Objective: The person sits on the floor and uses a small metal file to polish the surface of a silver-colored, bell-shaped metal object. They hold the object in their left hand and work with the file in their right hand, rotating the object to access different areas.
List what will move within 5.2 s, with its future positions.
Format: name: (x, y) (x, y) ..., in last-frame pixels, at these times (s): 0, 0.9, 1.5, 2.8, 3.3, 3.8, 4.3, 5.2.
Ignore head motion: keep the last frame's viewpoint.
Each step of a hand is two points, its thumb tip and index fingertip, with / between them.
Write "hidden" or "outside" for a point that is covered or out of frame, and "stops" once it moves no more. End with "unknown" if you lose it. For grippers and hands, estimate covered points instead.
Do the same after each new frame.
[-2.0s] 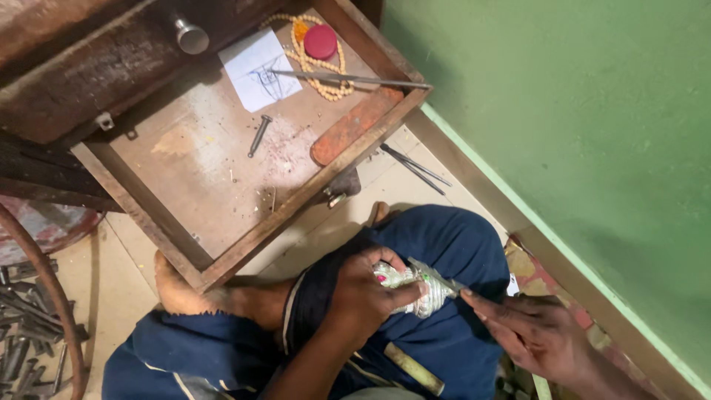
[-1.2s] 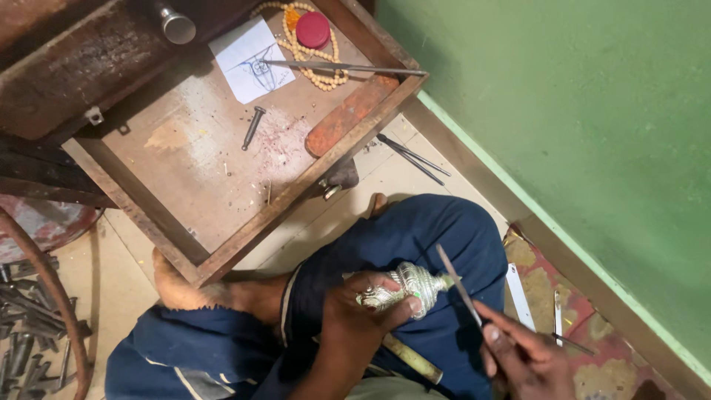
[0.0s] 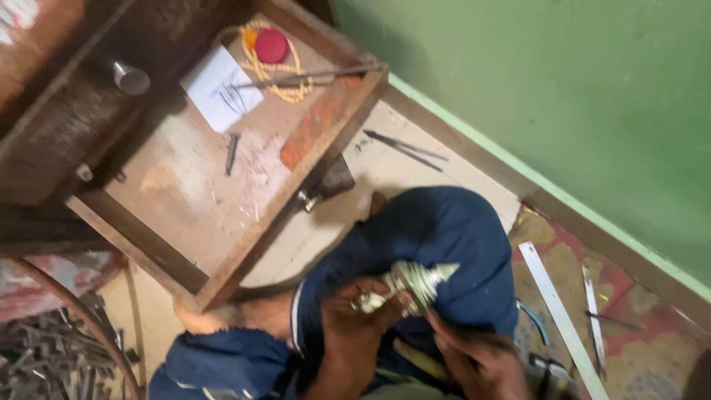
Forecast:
silver bell-shaped ornament: (403, 287) (404, 290) (397, 288) (402, 289) (397, 292) (386, 280) (393, 282) (392, 283)
small flat metal file: (419, 298) (426, 299) (449, 291) (417, 300) (470, 264) (430, 300) (414, 296) (409, 290)
left hand: (403, 297)/(389, 294) (404, 300)/(390, 296) (403, 301)/(388, 292) (400, 301)/(385, 296) (411, 308)/(391, 299) (403, 304)/(376, 278) stops
right hand: (450, 350)/(441, 327) (459, 336)/(445, 313) (483, 331)/(472, 302) (441, 329)/(431, 308) (508, 306)/(493, 275) (458, 325)/(445, 302) (448, 324)/(438, 304) (451, 323)/(437, 306)

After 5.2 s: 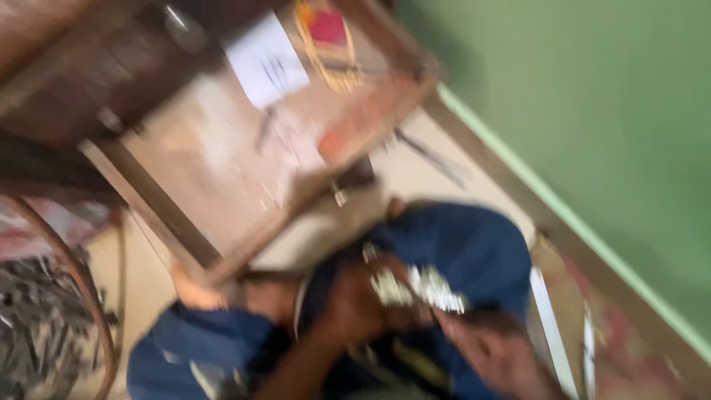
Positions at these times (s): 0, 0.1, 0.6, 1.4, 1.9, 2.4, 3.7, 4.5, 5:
silver bell-shaped ornament: (413, 289) (412, 293) (420, 285) (424, 281) (421, 278) (417, 278) (413, 295) (430, 294) (430, 292)
small flat metal file: (419, 298) (429, 312) (451, 305) (432, 294) (438, 298) (559, 243) (456, 276) (456, 285) (454, 276)
left hand: (419, 315)/(398, 286) (404, 298)/(396, 288) (424, 302)/(400, 274) (426, 304)/(404, 274) (428, 300)/(405, 277) (430, 296)/(402, 272) (415, 362)/(412, 297) (433, 338)/(441, 285) (434, 328)/(437, 284)
right hand: (457, 337)/(445, 318) (462, 337)/(452, 319) (477, 333)/(475, 306) (460, 334)/(455, 315) (455, 321)/(449, 298) (586, 289)/(574, 258) (423, 328)/(461, 261) (478, 332)/(476, 302) (478, 330)/(471, 296)

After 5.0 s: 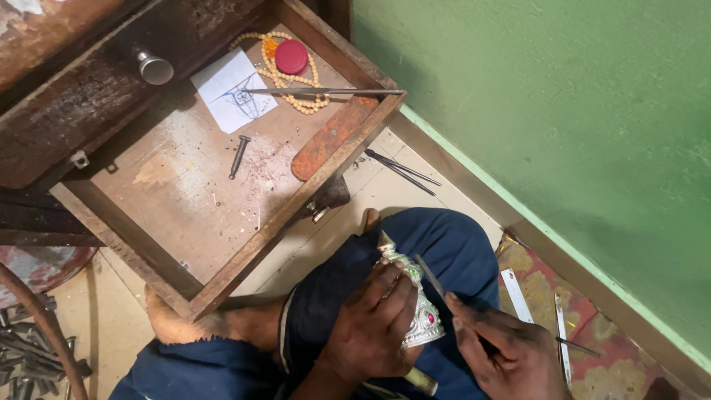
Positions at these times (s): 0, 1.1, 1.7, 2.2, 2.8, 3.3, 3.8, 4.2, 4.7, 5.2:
small flat metal file: (433, 280) (432, 275) (422, 268) (438, 270) (408, 263) (412, 262) (410, 259) (436, 270) (405, 266) (400, 253)
left hand: (420, 332)/(418, 289) (437, 338)/(432, 295) (432, 340)/(428, 292) (423, 340)/(422, 290) (423, 341)/(422, 286) (423, 343)/(420, 283) (423, 339)/(420, 282) (410, 341)/(411, 287) stops
right hand: (461, 330)/(451, 297) (463, 328)/(446, 301) (463, 320)/(444, 287) (477, 314)/(467, 289) (454, 313)/(437, 288) (458, 311)/(437, 282) (464, 307)/(457, 295) (473, 308)/(458, 279) (455, 307)/(431, 279) (452, 294)/(433, 271)

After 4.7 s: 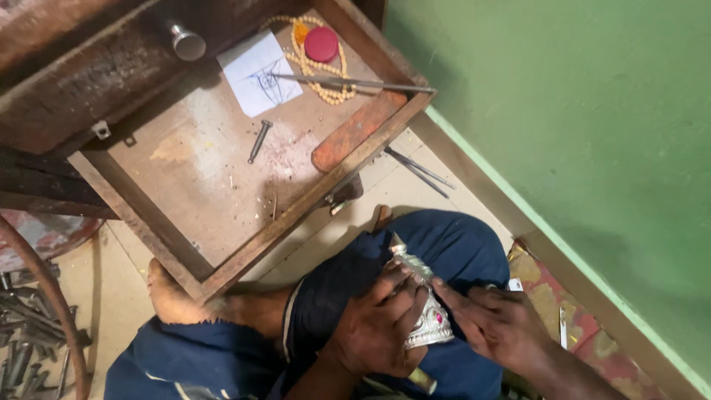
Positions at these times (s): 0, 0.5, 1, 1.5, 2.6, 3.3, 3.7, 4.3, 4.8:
silver bell-shaped ornament: (420, 300) (423, 298) (419, 296) (420, 296) (411, 299) (405, 308) (408, 308) (413, 310) (413, 311)
small flat metal file: (418, 269) (414, 255) (431, 273) (425, 271) (454, 256) (451, 289) (456, 294) (449, 259) (450, 263)
left hand: (424, 339)/(425, 288) (421, 342)/(425, 286) (421, 339)/(424, 286) (423, 335)/(422, 284) (412, 341)/(413, 293) (411, 341)/(390, 294) (421, 358)/(402, 294) (425, 348)/(406, 297) (422, 343)/(406, 296)
right hand: (464, 314)/(444, 285) (463, 301)/(447, 277) (471, 308)/(453, 282) (464, 303)/(438, 281) (479, 292)/(471, 265) (470, 330)/(464, 306) (474, 335)/(470, 310) (434, 299)/(437, 287) (432, 301)/(437, 291)

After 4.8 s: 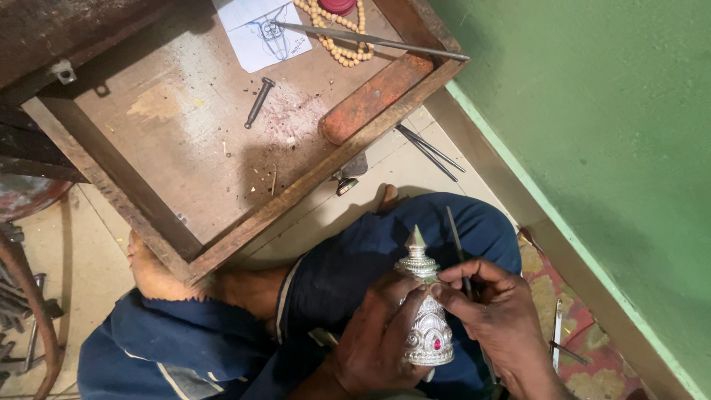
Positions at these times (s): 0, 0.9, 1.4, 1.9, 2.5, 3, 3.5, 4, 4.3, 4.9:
small flat metal file: (459, 251) (467, 251) (429, 285) (414, 294) (421, 298) (416, 305) (422, 301) (427, 293) (410, 265) (500, 328)
left hand: (431, 338)/(418, 288) (429, 349)/(413, 283) (404, 327)/(403, 291) (402, 331)/(402, 295) (405, 335)/(410, 293) (405, 335)/(409, 291) (405, 320)/(410, 290) (410, 315)/(414, 286) (408, 315)/(415, 288) (405, 324)/(421, 297)
right hand: (437, 290)/(443, 280) (461, 289)/(457, 263) (451, 330)/(448, 306) (440, 338)/(438, 315) (442, 342)/(443, 318) (437, 341)/(436, 319) (444, 324)/(438, 302) (449, 317)/(441, 296) (451, 303)/(431, 282) (511, 362)/(520, 341)

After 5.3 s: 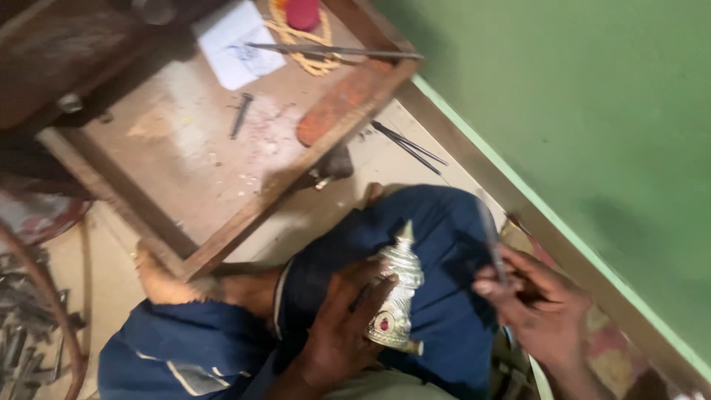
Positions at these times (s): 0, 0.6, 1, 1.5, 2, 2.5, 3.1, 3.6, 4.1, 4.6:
silver bell-shaped ornament: (394, 293) (383, 293) (384, 279) (387, 284) (386, 287) stops
small flat metal file: (490, 238) (422, 227) (435, 230) (437, 285) (432, 306) (429, 311) (432, 320) (425, 313) (448, 296) (417, 310)
left hand: (395, 322)/(392, 278) (356, 344)/(324, 266) (411, 289)/(363, 243) (410, 300)/(386, 263) (408, 307)/(391, 286) (407, 308)/(388, 284) (409, 315)/(393, 286) (411, 317)/(391, 279) (408, 315)/(384, 258) (408, 316)/(384, 254)
right hand: (487, 281)/(497, 244) (431, 266)/(431, 228) (436, 267)/(441, 233) (473, 323)/(457, 288) (467, 331)/(455, 306) (460, 336)/(451, 315) (460, 336)/(446, 321) (449, 328)/(436, 308) (486, 321)/(473, 298) (467, 331)/(447, 313)

